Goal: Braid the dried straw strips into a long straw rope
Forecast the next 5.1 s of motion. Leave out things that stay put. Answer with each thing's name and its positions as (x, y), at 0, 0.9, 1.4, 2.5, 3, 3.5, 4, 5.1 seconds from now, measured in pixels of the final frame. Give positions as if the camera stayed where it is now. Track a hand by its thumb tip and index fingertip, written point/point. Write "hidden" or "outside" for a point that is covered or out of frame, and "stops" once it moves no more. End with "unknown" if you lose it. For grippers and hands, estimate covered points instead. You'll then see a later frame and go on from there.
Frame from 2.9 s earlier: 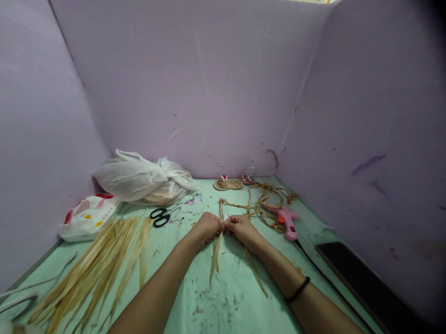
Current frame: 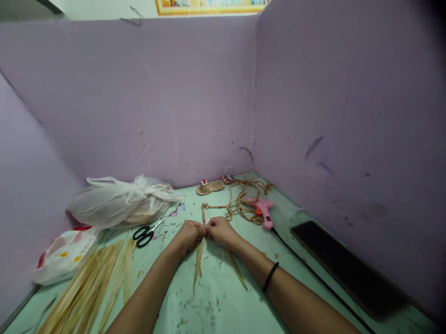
left hand: (207, 232)/(203, 234) (205, 234)/(203, 236) (204, 235)/(202, 238) (210, 235)/(212, 235) (212, 241)/(214, 237) stops

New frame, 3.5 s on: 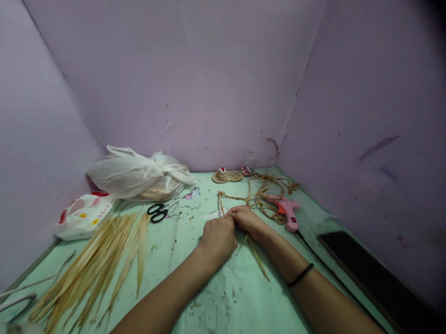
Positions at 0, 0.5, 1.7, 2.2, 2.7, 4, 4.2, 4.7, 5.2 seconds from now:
left hand: (229, 230)/(229, 226) (229, 233)/(229, 227) (227, 231)/(229, 226) (230, 235)/(233, 229) (220, 212)/(219, 212) (223, 221)/(218, 221) (224, 221)/(220, 221) (219, 225)/(217, 229) (230, 233)/(228, 234)

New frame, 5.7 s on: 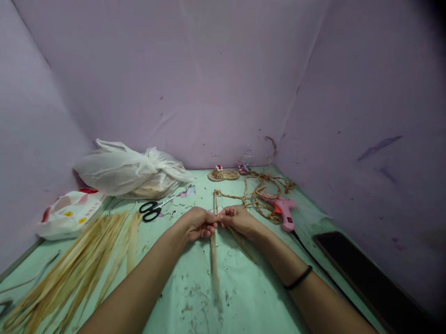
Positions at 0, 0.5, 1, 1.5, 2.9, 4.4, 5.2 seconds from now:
left hand: (218, 220)/(220, 223) (217, 225)/(214, 226) (216, 223)/(213, 223) (215, 226)/(213, 228) (218, 227)/(217, 228) (217, 227)/(218, 230) (211, 228)/(211, 230)
right hand: (218, 219)/(220, 224) (224, 221)/(223, 223) (219, 215)/(219, 220) (218, 224)/(222, 224) stops

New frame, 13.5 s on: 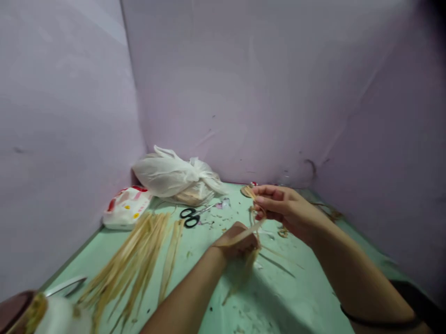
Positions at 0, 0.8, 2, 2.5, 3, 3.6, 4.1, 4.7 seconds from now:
dried straw strip: (245, 233) (260, 250) (259, 254) (259, 255) (256, 256) (252, 257) (251, 258) (260, 256)
right hand: (253, 203)/(252, 200) (279, 253)/(267, 248) (265, 243)/(270, 250) (266, 246)/(271, 249) (268, 247)/(268, 248) (266, 244)/(265, 250) (268, 251)/(265, 253) (279, 252)/(269, 251)

